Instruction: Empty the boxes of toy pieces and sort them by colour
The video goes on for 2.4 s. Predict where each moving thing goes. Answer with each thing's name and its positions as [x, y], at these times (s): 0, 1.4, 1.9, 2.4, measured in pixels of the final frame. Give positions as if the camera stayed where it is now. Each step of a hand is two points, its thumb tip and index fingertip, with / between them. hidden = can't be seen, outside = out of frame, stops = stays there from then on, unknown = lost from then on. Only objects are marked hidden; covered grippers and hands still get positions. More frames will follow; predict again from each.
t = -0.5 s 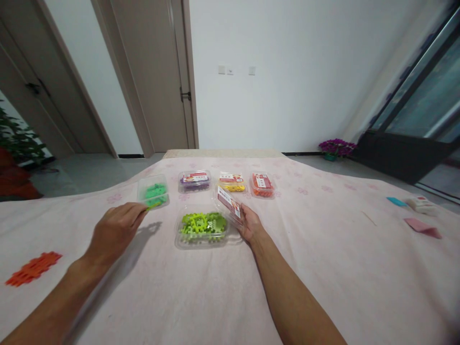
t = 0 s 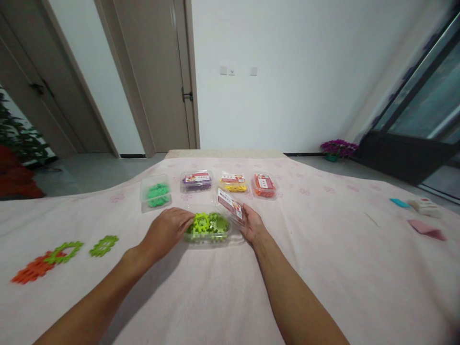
left hand: [192, 222]/[195, 220] [191, 206]/[193, 206] stops

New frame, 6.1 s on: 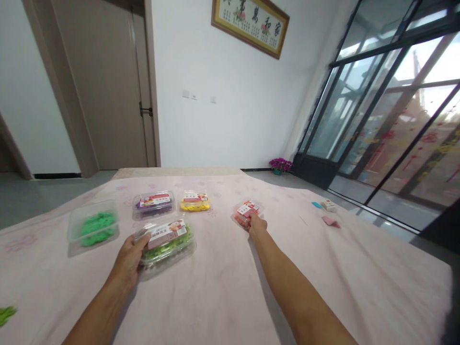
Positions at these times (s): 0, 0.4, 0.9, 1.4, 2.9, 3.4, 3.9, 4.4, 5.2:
clear labelled box of lime green pieces: [165, 243] [165, 243] [175, 247] [195, 233] [211, 225] stops
clear labelled box of yellow pieces: [195, 201] [195, 201] [195, 201] [195, 201] [195, 201] [193, 202] [193, 202] [193, 202] [218, 199]
left hand: [153, 235]/[149, 233] [151, 233]/[148, 231] [160, 234]/[160, 233] [183, 229]/[180, 232] [175, 234]/[172, 232] [162, 246]/[166, 241] [163, 246]/[169, 244] stops

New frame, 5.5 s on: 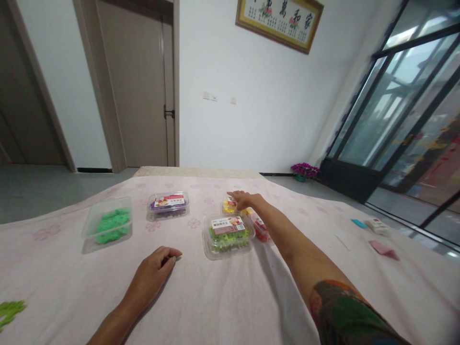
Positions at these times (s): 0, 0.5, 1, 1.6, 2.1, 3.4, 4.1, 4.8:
left hand: [175, 256]/[181, 257] [175, 256]/[181, 257] [205, 256]/[197, 226] [215, 242]/[208, 220] [205, 233]/[196, 215] [214, 241]/[213, 224] stops
right hand: [237, 213]/[227, 193] [238, 215]/[227, 192] [235, 215]/[228, 194] [233, 239]/[227, 223] [232, 204]/[232, 204] [234, 210]/[232, 206] [235, 199]/[233, 202] [246, 249]/[241, 252]

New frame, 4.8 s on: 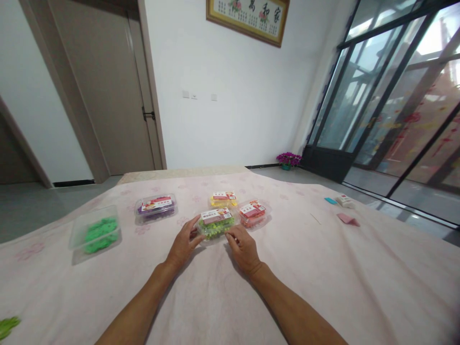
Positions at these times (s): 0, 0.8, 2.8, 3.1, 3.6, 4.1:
clear labelled box of purple pieces: [157, 207] [168, 204] [187, 204] stops
clear tub of bright green pieces: [98, 234] [98, 234] [149, 237] [163, 236] stops
clear unlabelled plastic lid: [96, 226] [96, 226] [148, 231] [163, 231] stops
lime green lattice toy piece: [8, 327] [8, 327] [8, 327] [8, 327] outside outside
left hand: [205, 235]/[201, 217] [161, 213]/[163, 203] [132, 231]/[126, 223] [138, 240]/[134, 228] outside unknown
right hand: [230, 235]/[226, 239] [222, 244]/[218, 251] [223, 242]/[223, 247] [223, 241]/[222, 245] [223, 242]/[221, 244] [235, 265]/[236, 248]

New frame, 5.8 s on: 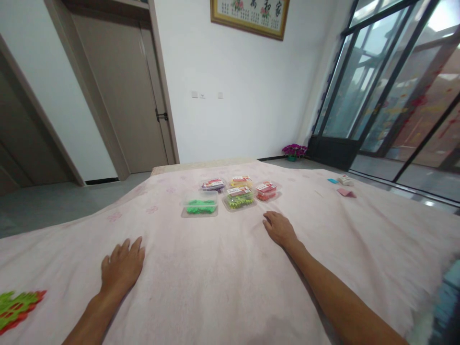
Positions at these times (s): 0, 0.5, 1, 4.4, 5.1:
clear tub of bright green pieces: [201, 207] [201, 207] [201, 207] [196, 218] [189, 231]
clear unlabelled plastic lid: [200, 203] [200, 203] [200, 203] [194, 215] [187, 226]
left hand: [141, 248]/[139, 239] [141, 249]/[140, 239] [141, 248]/[140, 239] [192, 206]/[190, 205] [191, 208]/[191, 205]
right hand: [265, 220]/[264, 216] [265, 220]/[265, 216] [266, 220]/[265, 215] [224, 200]/[218, 198] [212, 223]/[208, 217]

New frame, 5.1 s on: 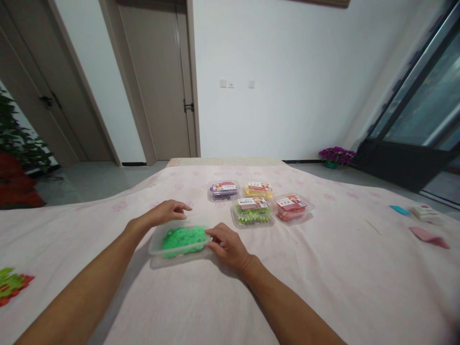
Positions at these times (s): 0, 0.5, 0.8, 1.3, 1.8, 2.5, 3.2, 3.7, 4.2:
clear unlabelled plastic lid: [180, 237] [188, 238] [188, 239] [186, 239] [187, 237] [183, 231] [186, 236] [186, 233] [201, 206]
left hand: [188, 216]/[192, 210] [190, 262]/[195, 225] [190, 258]/[195, 226] [190, 255]/[195, 226] [194, 244]/[195, 226] [170, 225]/[169, 218] [179, 226]/[176, 217] [180, 235]/[178, 218] [173, 241]/[177, 216]
right hand: [207, 244]/[204, 234] [200, 252]/[199, 246] [199, 252]/[198, 251] [197, 248]/[196, 252] [201, 241]/[198, 239] [207, 234]/[202, 233] [203, 257]/[197, 230] [203, 238]/[196, 229] [214, 215]/[210, 213]

